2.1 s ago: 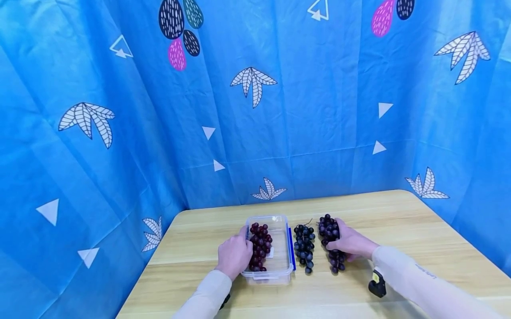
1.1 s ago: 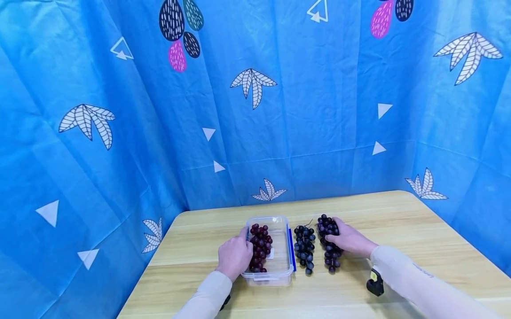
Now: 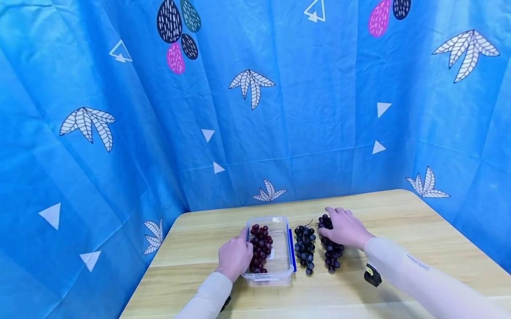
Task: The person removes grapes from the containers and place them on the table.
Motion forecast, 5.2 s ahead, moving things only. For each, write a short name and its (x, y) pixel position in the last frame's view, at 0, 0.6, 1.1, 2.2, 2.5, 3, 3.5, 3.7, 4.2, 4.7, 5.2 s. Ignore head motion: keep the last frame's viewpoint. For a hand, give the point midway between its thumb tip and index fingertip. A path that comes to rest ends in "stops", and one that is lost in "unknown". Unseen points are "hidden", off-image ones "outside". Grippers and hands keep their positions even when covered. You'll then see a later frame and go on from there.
right hand: (320, 220) (295, 220) (271, 226) (251, 230) (250, 232) (249, 238) (250, 240) (251, 241) (252, 239) (252, 241) (253, 235)

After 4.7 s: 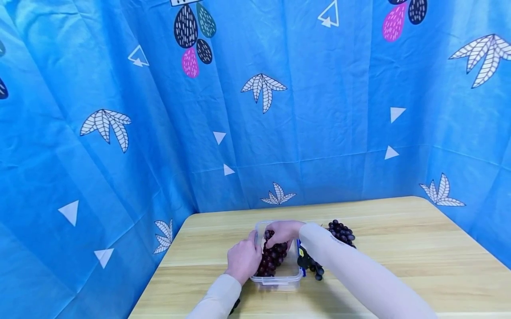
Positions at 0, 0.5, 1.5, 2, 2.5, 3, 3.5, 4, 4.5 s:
red grape bunch: (274, 251) (273, 248) (277, 240) (281, 234) (290, 224) (310, 216) (336, 219) (359, 226) (377, 235)
right hand: (262, 244) (263, 238) (265, 225) (269, 218) (278, 207) (297, 198) (323, 201) (343, 208) (360, 218)

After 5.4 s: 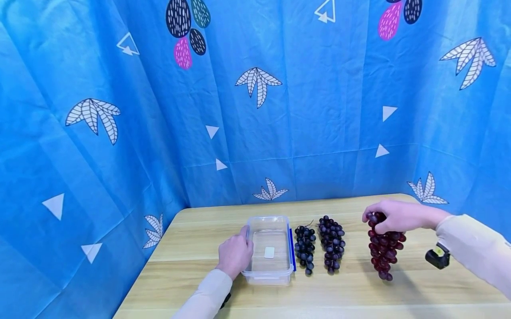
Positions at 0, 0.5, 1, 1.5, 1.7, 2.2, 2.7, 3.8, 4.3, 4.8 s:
red grape bunch: (385, 245) (378, 243) (373, 240) (369, 238) (366, 236) (362, 236) (361, 236) (360, 236) (360, 236) (365, 240)
right hand: (368, 229) (362, 228) (358, 223) (352, 219) (349, 217) (345, 215) (344, 217) (356, 225) (359, 231) (364, 236)

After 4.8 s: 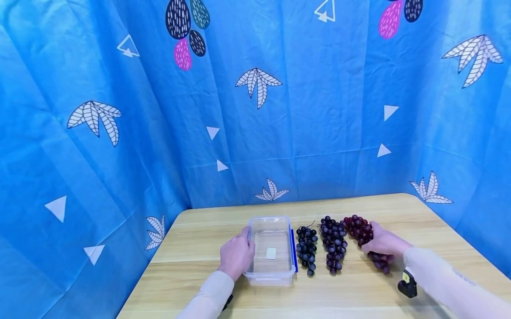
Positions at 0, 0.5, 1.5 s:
right hand: (366, 237) (361, 230) (327, 238)

